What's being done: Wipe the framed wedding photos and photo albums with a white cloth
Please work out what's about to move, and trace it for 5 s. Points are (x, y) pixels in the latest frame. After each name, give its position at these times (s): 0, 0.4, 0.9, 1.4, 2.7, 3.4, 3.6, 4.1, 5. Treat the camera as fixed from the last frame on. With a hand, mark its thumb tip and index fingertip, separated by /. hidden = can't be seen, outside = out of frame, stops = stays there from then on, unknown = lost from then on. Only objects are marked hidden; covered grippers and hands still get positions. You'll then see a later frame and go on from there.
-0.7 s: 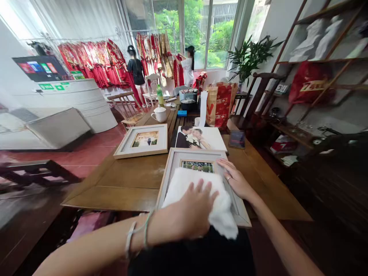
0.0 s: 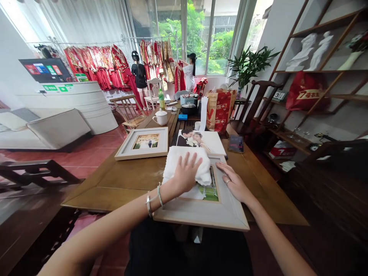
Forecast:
white cloth: (187, 166) (179, 207) (177, 160) (173, 224) (199, 223) (188, 167) (196, 162) (203, 194) (198, 179)
left hand: (192, 179)/(202, 160) (175, 232)/(197, 202) (178, 172)/(187, 154) (175, 245)/(187, 208) (209, 264)/(220, 210) (198, 181)/(201, 159) (202, 174)/(210, 157) (210, 217)/(223, 198) (206, 197)/(213, 173)

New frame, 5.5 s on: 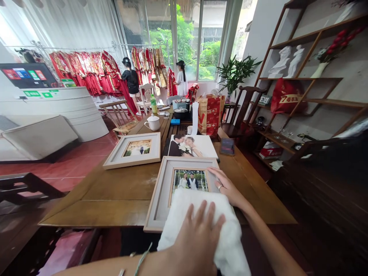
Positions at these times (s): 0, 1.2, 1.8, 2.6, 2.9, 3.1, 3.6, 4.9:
white cloth: (202, 228) (184, 187) (174, 233) (174, 178) (169, 231) (186, 231) (183, 195) (200, 232)
left hand: (216, 256)/(223, 218) (192, 204)/(200, 181) (181, 268)/(196, 223) (173, 194)/(189, 172) (151, 267)/(191, 218) (181, 273)/(209, 219) (197, 217)/(201, 188) (211, 272)/(227, 230)

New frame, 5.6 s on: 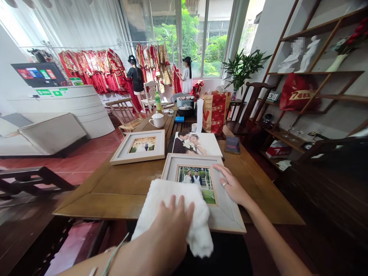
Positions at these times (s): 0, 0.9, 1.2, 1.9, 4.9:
white cloth: (174, 213) (171, 201) (181, 215) (200, 216) (111, 204)
framed wedding photo with golden arch: (142, 145) (142, 145) (142, 145) (142, 145) (73, 131)
left hand: (178, 238)/(193, 204) (171, 224)/(184, 194) (185, 245)/(196, 206) (199, 244)/(223, 214) (56, 156)/(59, 159)

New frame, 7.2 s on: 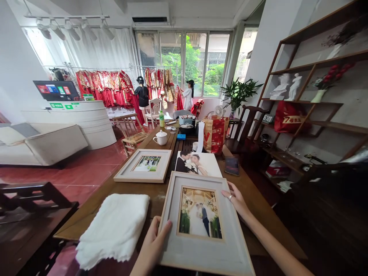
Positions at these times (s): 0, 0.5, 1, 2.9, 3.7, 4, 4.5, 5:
white cloth: (115, 225) (115, 225) (115, 225) (118, 222) (175, 207) (179, 194) (188, 221) (184, 220)
left hand: (171, 220)/(166, 228) (173, 218)/(168, 225) (173, 224)/(169, 234) (117, 257)/(133, 223) (175, 232)/(192, 207) (179, 212)/(193, 194) (192, 247)/(204, 215) (187, 248)/(202, 218)
right hand: (222, 190)/(223, 182) (219, 190)/(220, 181) (222, 192)/(222, 183) (230, 223)/(219, 207) (228, 223)/(217, 208) (228, 223)/(217, 206) stops

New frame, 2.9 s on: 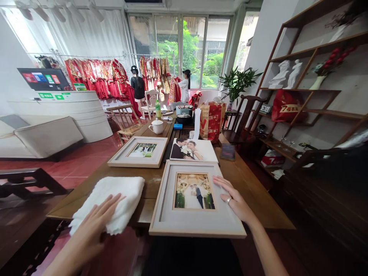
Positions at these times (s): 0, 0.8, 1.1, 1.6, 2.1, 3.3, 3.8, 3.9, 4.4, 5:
white cloth: (110, 202) (168, 187) (172, 175) (181, 199) (178, 198) (193, 179) (204, 205) (205, 206) (208, 223) (163, 201)
left hand: (106, 227)/(123, 198) (167, 204)/(184, 182) (171, 188)/(186, 171) (183, 218)/(197, 189) (179, 219)/(194, 192) (198, 188)/(203, 170) (208, 223)/(217, 197) (211, 228)/(218, 199) (220, 239)/(224, 215) (160, 224)/(180, 191)
right hand: (222, 196)/(212, 182) (220, 196)/(210, 182) (220, 196)/(210, 181) (221, 196)/(211, 182) (223, 196)/(212, 181) (223, 196)/(216, 177) (224, 190)/(218, 176) (224, 190)/(218, 176) (222, 189)/(216, 177) (223, 195)/(213, 179)

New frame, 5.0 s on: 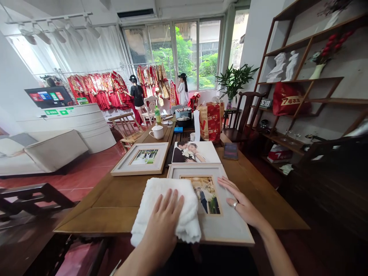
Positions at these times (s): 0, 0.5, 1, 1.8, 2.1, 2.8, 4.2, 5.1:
white cloth: (167, 209) (165, 218) (172, 183) (178, 174) (182, 221) (183, 182) (199, 240) (200, 209)
left hand: (164, 234)/(183, 197) (161, 244)/(183, 206) (172, 198)/(182, 177) (177, 187)/(189, 167) (171, 254)/(199, 210) (187, 197)/(194, 174) outside/(218, 230) (204, 231)/(218, 201)

